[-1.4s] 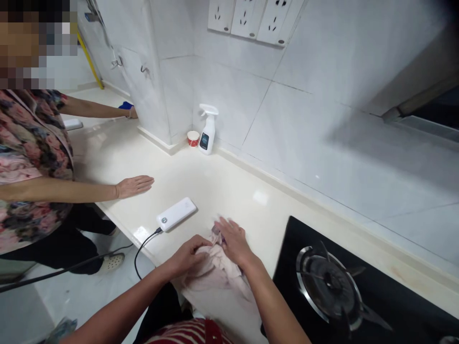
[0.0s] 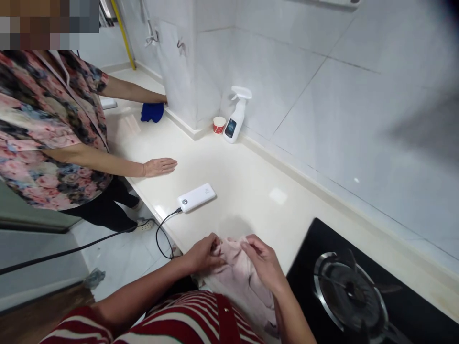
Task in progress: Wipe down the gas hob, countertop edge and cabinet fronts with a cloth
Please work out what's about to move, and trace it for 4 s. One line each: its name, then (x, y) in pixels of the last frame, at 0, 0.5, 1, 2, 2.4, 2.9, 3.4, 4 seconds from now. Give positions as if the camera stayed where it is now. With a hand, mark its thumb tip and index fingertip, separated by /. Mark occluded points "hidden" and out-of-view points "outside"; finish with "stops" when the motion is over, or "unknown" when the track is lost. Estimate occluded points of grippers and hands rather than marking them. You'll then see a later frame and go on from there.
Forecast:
pink cloth with purple stripe: (240, 279) (290, 257) (288, 218) (250, 250) (239, 257) (250, 266) (249, 256) (256, 194)
left hand: (221, 261)/(219, 250) (243, 221)/(236, 219) (235, 204)/(241, 203) (220, 233)/(223, 220) (205, 251)/(210, 249) (227, 227)/(228, 222) (202, 235)/(210, 227) (200, 235)/(205, 227)
right hand: (241, 243)/(240, 251) outside (397, 282)/(379, 277) (273, 284)/(279, 265) (262, 305)/(255, 291) (301, 278)/(303, 270) (275, 243)/(291, 239) (250, 172)/(253, 164)

